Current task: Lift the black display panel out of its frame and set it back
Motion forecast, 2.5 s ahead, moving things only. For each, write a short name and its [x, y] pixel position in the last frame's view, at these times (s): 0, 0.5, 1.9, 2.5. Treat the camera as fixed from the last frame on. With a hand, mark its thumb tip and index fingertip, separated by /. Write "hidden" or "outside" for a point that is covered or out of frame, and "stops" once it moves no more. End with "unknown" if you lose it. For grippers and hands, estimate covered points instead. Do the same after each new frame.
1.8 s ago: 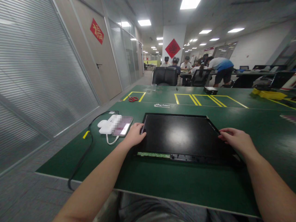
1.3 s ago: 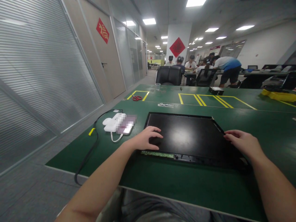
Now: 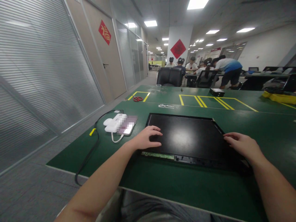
left hand: [159, 145]/[162, 136] [148, 133]/[145, 129] unknown

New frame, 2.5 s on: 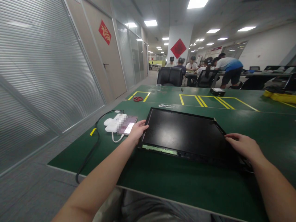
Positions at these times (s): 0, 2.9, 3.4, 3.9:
black display panel: [185, 131] [206, 126] [248, 119] [255, 129]
left hand: [150, 126]/[148, 121] [151, 120]/[153, 120] [152, 131]/[153, 126] [153, 133]/[154, 129]

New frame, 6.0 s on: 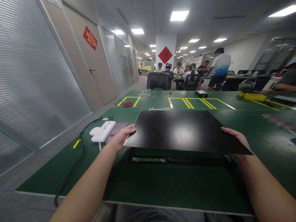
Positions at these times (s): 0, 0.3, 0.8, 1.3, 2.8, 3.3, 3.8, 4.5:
black display panel: [180, 129] [174, 131] [165, 130] [172, 134] [175, 135] stops
left hand: [135, 130]/[139, 124] [133, 129]/[137, 121] [129, 126]/[134, 119] [139, 133]/[141, 126] [143, 135]/[142, 131] stops
right hand: [218, 131]/[215, 129] [214, 131]/[208, 131] [210, 132]/[206, 129] [215, 131]/[213, 130] [214, 134]/[212, 129] unknown

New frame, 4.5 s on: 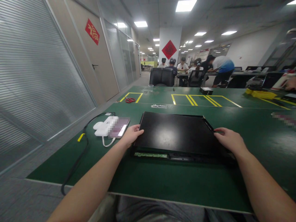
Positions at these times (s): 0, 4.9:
left hand: [147, 131]/[145, 127] [141, 125]/[139, 121]

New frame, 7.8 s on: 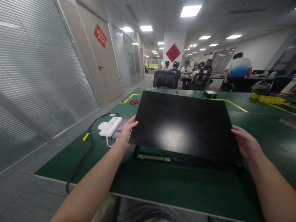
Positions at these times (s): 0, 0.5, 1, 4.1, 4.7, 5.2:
black display panel: [184, 123] [194, 129] [238, 120] hidden [201, 129] [188, 128]
left hand: [140, 123]/[141, 112] [141, 121]/[144, 119] [151, 137]/[154, 128] [150, 136]/[153, 131] [146, 125]/[147, 125] [146, 130]/[145, 120]
right hand: [228, 132]/[226, 128] [235, 135]/[239, 133] [252, 132]/[257, 131] unknown

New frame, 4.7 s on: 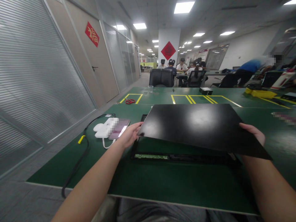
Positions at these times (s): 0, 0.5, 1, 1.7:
black display panel: [197, 126] [185, 125] [189, 114] [182, 127]
left hand: [142, 125]/[144, 124] [142, 130]/[142, 120] [144, 128]/[139, 116] [146, 135]/[142, 120]
right hand: [237, 127]/[242, 125] [221, 129]/[221, 126] [224, 127]/[226, 122] [219, 130]/[219, 122]

